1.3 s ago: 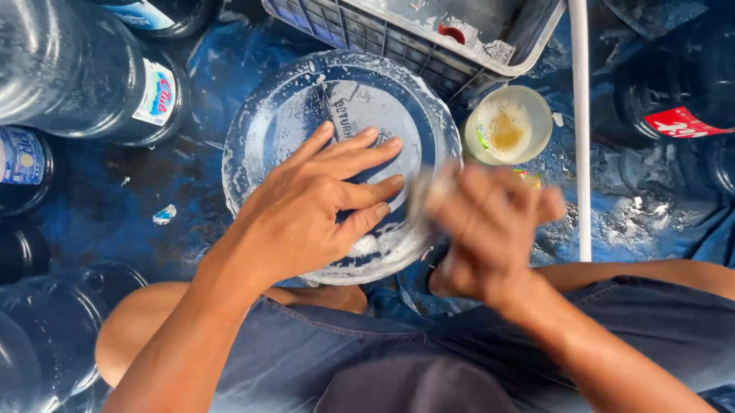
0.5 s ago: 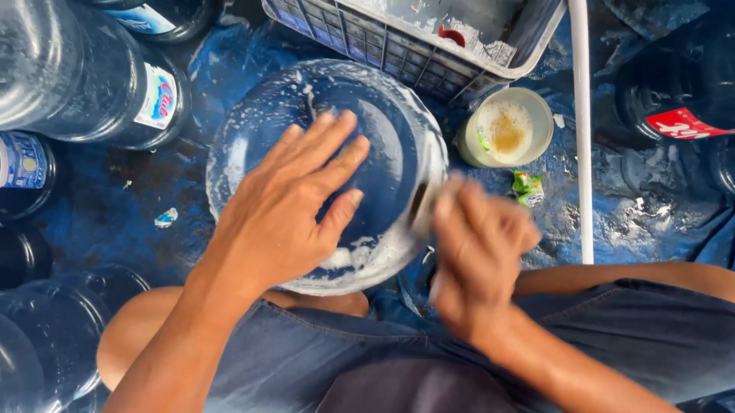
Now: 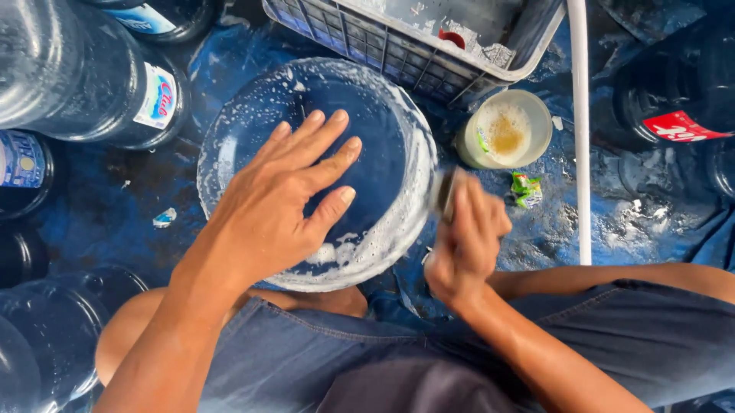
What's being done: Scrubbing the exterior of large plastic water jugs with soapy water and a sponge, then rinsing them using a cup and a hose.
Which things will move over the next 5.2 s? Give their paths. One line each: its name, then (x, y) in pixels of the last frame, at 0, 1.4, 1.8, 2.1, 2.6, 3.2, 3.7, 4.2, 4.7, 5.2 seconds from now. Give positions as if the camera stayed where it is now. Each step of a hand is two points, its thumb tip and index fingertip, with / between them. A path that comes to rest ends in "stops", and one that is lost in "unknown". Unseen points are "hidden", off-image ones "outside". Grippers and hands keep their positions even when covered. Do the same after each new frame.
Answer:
large blue plastic water jug: (318, 174) (317, 176) (330, 179) (322, 195) (305, 186) (311, 172) (304, 165) (299, 171) (295, 165) (297, 172)
small dark scrubbing sponge: (444, 195) (445, 164) (378, 205) (389, 205) (433, 206) (387, 269) (427, 201) (409, 235) (395, 219) (409, 234)
left hand: (348, 191)/(359, 148) (345, 201)/(369, 174) (347, 194)/(364, 158) (346, 197)/(356, 139) (340, 193)/(349, 145) (346, 175)/(354, 132) (339, 166)/(346, 123) (328, 185)/(351, 150) (325, 174)/(344, 142) (326, 181)/(346, 151)
right hand: (440, 220)/(454, 188) (453, 208)/(449, 162) (434, 249)/(384, 206) (416, 275)/(395, 204) (432, 234)/(438, 203) (385, 272)/(391, 270) (416, 226)/(434, 197) (419, 258)/(411, 232) (400, 233)/(399, 220) (411, 231)/(413, 238)

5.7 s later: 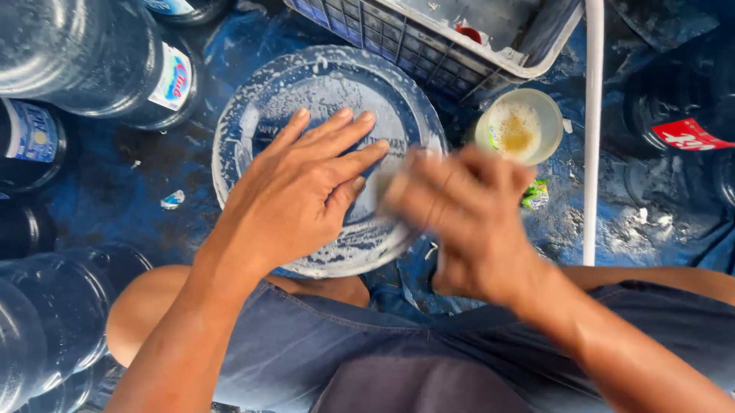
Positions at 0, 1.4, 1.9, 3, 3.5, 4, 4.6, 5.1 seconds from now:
large blue plastic water jug: (331, 162) (315, 172) (312, 158) (305, 163) (313, 164) (323, 173) (315, 170) (311, 165)
small dark scrubbing sponge: (390, 195) (410, 246) (432, 180) (397, 243) (432, 175) (397, 181) (400, 258) (397, 227)
left hand: (355, 183)/(381, 146) (350, 178)/(347, 134) (348, 159)/(342, 117) (337, 173)/(350, 139) (345, 182)/(361, 158) (350, 203)/(372, 184) (343, 197)/(361, 179) (344, 188)/(359, 170)
right hand: (424, 234)/(389, 190) (409, 268)/(418, 250) (422, 210)/(441, 179) (404, 263)/(399, 238) (431, 212)/(436, 174) (444, 224)/(399, 170) (402, 264)/(409, 255) (395, 244)/(399, 248)

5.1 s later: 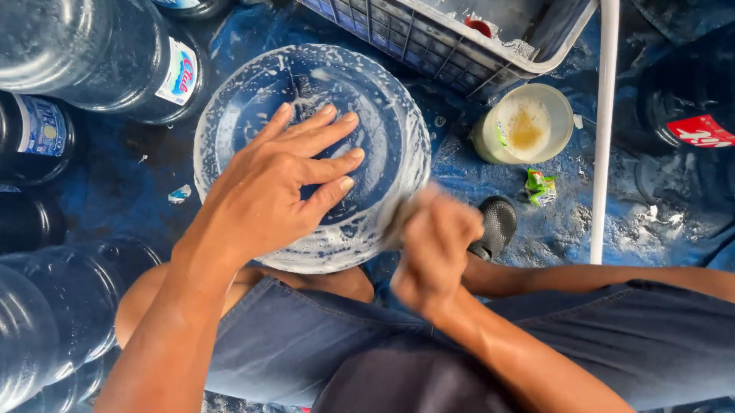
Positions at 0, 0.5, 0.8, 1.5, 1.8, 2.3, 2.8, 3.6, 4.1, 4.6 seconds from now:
large blue plastic water jug: (312, 158) (350, 190) (368, 188) (363, 188) (373, 186) (366, 181) (371, 206) (337, 170) (343, 148) (334, 119)
small dark scrubbing sponge: (400, 220) (365, 213) (343, 225) (355, 257) (337, 155) (371, 247) (473, 158) (525, 125) stops
left hand: (346, 181)/(362, 163) (289, 170)/(275, 100) (299, 153)/(292, 107) (285, 157)/(283, 113) (303, 157)/(307, 109) (290, 148)/(296, 102) (296, 172)/(306, 129) (244, 158)/(240, 94) (263, 131)/(251, 72) (259, 112)/(252, 70)
right hand: (398, 238)/(401, 241) (421, 244)/(353, 199) (404, 249)/(338, 219) (416, 251)/(344, 254) (389, 179)/(328, 148) (451, 258)/(367, 241) (552, 197)/(474, 155) (457, 148)/(441, 107) outside outside

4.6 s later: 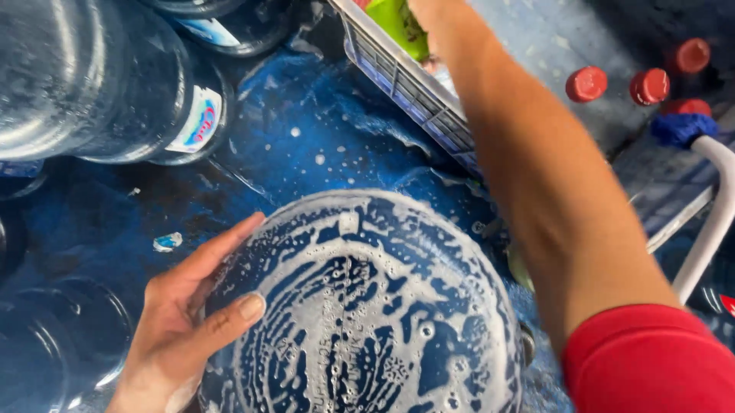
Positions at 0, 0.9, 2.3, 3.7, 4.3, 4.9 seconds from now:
large blue plastic water jug: (359, 327) (364, 376) (395, 363) (429, 369) (411, 353) (418, 309)
green plastic cup with handle: (397, 25) (549, 119) (693, 158) (595, 144) (659, 186) outside
left hand: (258, 313)/(259, 224) (245, 382)/(250, 265) (282, 341)/(266, 271) (337, 368)/(307, 248) (300, 343)/(313, 221) (296, 316)/(297, 210)
right hand: outside/(410, 11) (564, 124)/(553, 110) (656, 142)/(718, 109) (576, 134)/(623, 130) (648, 189)/(649, 113) (670, 333)/outside

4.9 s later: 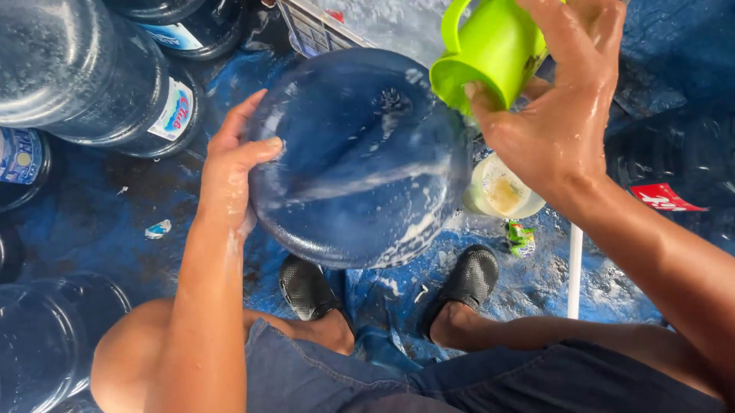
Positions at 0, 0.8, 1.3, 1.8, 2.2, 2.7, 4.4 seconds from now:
large blue plastic water jug: (359, 158) (356, 157) (370, 142) (368, 150) (368, 161) (379, 164) (453, 158)
green plastic cup with handle: (488, 52) (490, 92) (501, 50) (504, 71) (539, 56) (471, 103) hidden
left hand: (272, 154)/(267, 95) (276, 184)/(255, 95) (283, 169)/(266, 96) (282, 151)/(267, 103) (275, 176)/(277, 113) (301, 167)/(289, 98) (362, 198)/(370, 183)
right hand: (478, 86)/outside (489, 101)/(504, 81) (507, 67)/(498, 25) (497, 89)/(534, 14) (535, 65)/(573, 12) (480, 113)/(486, 113) unknown

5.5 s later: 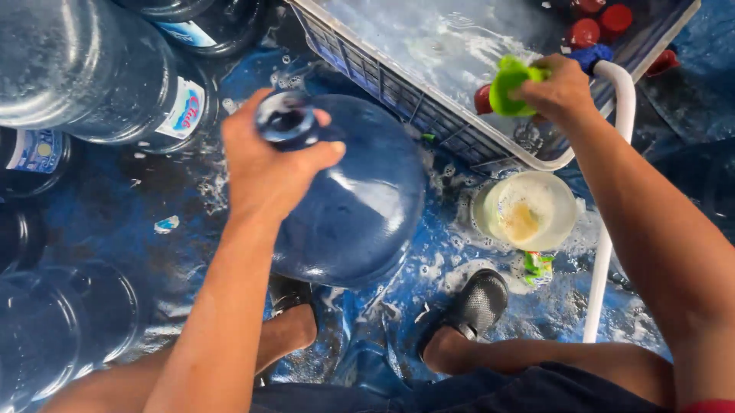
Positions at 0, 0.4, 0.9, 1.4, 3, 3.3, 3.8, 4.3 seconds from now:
large blue plastic water jug: (333, 187) (379, 173) (401, 180) (405, 177) (407, 182) (392, 180) (403, 188) (408, 197)
green plastic cup with handle: (516, 88) (481, 109) (500, 12) (520, 19) (525, 35) (497, 115) (533, 39) (549, 40)
left hand: (330, 148)/(309, 111) (431, 141)/(426, 105) (460, 108)/(450, 55) (451, 113)/(452, 83) (444, 150)/(446, 112) (460, 133)/(452, 114) (487, 134)/(483, 91) (474, 145)/(474, 121)
right hand: (520, 94)/(534, 66) (499, 121)/(493, 113) (511, 15)/outside (520, 30)/outside (517, 54)/outside (516, 120)/(513, 118) (539, 44)/outside (564, 44)/(609, 1)

